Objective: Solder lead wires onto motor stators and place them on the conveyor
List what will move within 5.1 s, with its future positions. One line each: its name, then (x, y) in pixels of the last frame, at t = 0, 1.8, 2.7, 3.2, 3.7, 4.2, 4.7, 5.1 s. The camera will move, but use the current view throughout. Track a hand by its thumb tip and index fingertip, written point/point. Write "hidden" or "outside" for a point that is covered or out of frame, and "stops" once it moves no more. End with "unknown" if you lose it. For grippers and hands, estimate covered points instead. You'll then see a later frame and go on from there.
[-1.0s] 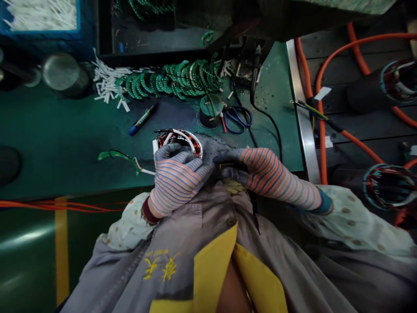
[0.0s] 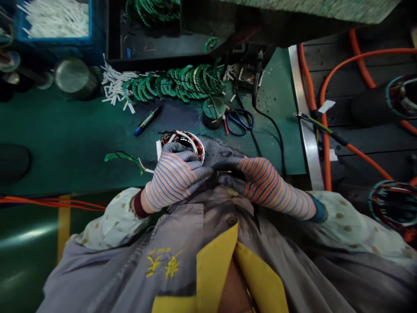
motor stator with thin red and green leads: (182, 150) (179, 157) (178, 157) (175, 159) (182, 151) stops
small metal wire scraper: hidden hidden (194, 155) (217, 159) (249, 158) hidden hidden hidden
left hand: (208, 174)/(209, 172) (152, 182)/(161, 171) (174, 180)/(173, 181) (194, 185)/(192, 188) (205, 170)/(208, 161) (203, 172)/(208, 167) (199, 175)/(208, 172) (200, 174)/(206, 170)

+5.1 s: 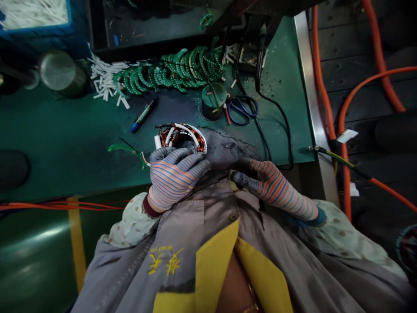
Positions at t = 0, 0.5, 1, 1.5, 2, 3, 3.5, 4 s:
left hand: (203, 169)/(209, 164) (203, 164)/(209, 165) (201, 163)/(209, 164) (199, 165)/(208, 164) (204, 164)/(207, 162) (206, 163)/(203, 161) (208, 162)/(204, 159) (210, 162)/(216, 158)
right hand: (229, 181)/(225, 176) (221, 175)/(216, 172) (239, 176)/(233, 161) (240, 175)/(231, 166) (252, 164)/(249, 152) (221, 172)/(215, 159) (241, 81)/(242, 60) (229, 93)/(222, 88)

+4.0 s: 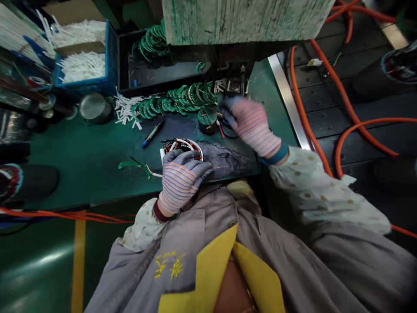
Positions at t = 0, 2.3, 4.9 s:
motor stator with thin red and green leads: (182, 156) (151, 170) (81, 162)
left hand: (207, 169)/(212, 166) (165, 179)/(152, 179) (130, 119)/(116, 119)
right hand: (220, 114)/(215, 110) (173, 178)/(158, 165) (412, 24)/(378, 33)

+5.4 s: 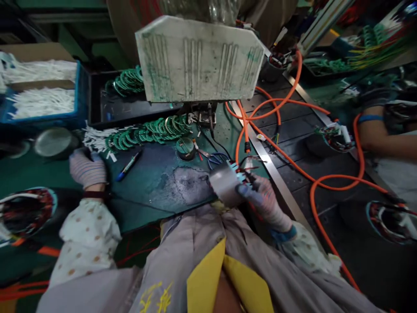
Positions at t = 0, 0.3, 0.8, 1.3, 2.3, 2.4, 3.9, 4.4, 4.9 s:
motor stator with thick orange cable: (228, 183) (192, 188) (196, 187) (195, 190) (195, 189) (194, 188) stops
left hand: (104, 154)/(86, 156) (98, 153)/(89, 156) (145, 142)/(147, 137) (179, 181)/(183, 173) (201, 178)/(187, 186) (198, 166)/(184, 179) (191, 201)/(195, 205) (199, 157)/(197, 155) (182, 138)/(178, 141)
right hand: (231, 185)/(232, 184) (190, 205)/(184, 199) (215, 156)/(210, 151) (228, 188)/(225, 180) (216, 168)/(210, 160) (216, 177)/(210, 164) (190, 163)/(186, 167) (190, 165)/(190, 163) (189, 148)/(188, 156)

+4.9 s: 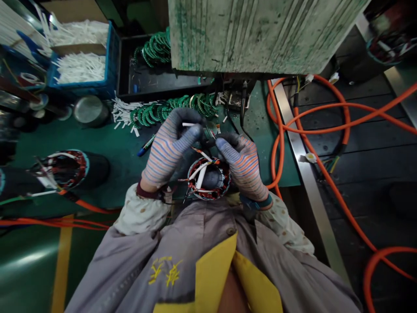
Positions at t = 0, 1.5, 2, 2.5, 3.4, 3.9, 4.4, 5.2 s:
black soldering iron: (244, 101) (244, 101) (244, 101) (244, 101) (244, 101) (244, 101) (279, 109) (228, 145)
short white insulating sleeve: (190, 124) hidden (208, 139) (206, 140) (193, 135) (215, 146) (214, 157) (208, 148)
left hand: (206, 120)/(200, 124) (232, 153)/(220, 152) (216, 147)/(209, 142) (224, 146)/(205, 148) (210, 137)/(202, 142) (222, 157)/(222, 141) (224, 146)/(209, 145) (213, 131)/(206, 134)
right hand: (211, 134)/(209, 142) (247, 180)/(237, 165) (211, 161)/(207, 155) (202, 158)/(198, 154) (202, 153)/(199, 149) (236, 134)/(233, 126) (266, 110)/(259, 107) (216, 141)/(208, 129)

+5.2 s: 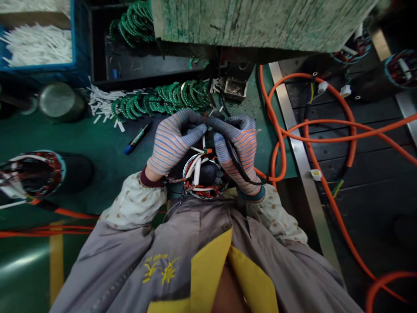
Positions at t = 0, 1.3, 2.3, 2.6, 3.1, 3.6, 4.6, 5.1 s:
black soldering iron: (227, 139) (223, 140) (231, 158) (232, 157) (231, 156) (231, 155) (229, 157) (225, 146)
left hand: (209, 124)/(201, 127) (203, 131)/(200, 130) (197, 133)/(193, 132) (196, 134)/(193, 133) (198, 134)/(194, 133) (196, 132)/(194, 134) stops
right hand: (212, 136)/(203, 122) (215, 140)/(208, 134) (230, 162)/(216, 155) (230, 161)/(215, 155) (233, 161)/(217, 156) (233, 162)/(218, 155) (228, 163)/(215, 156) (215, 138)/(209, 129)

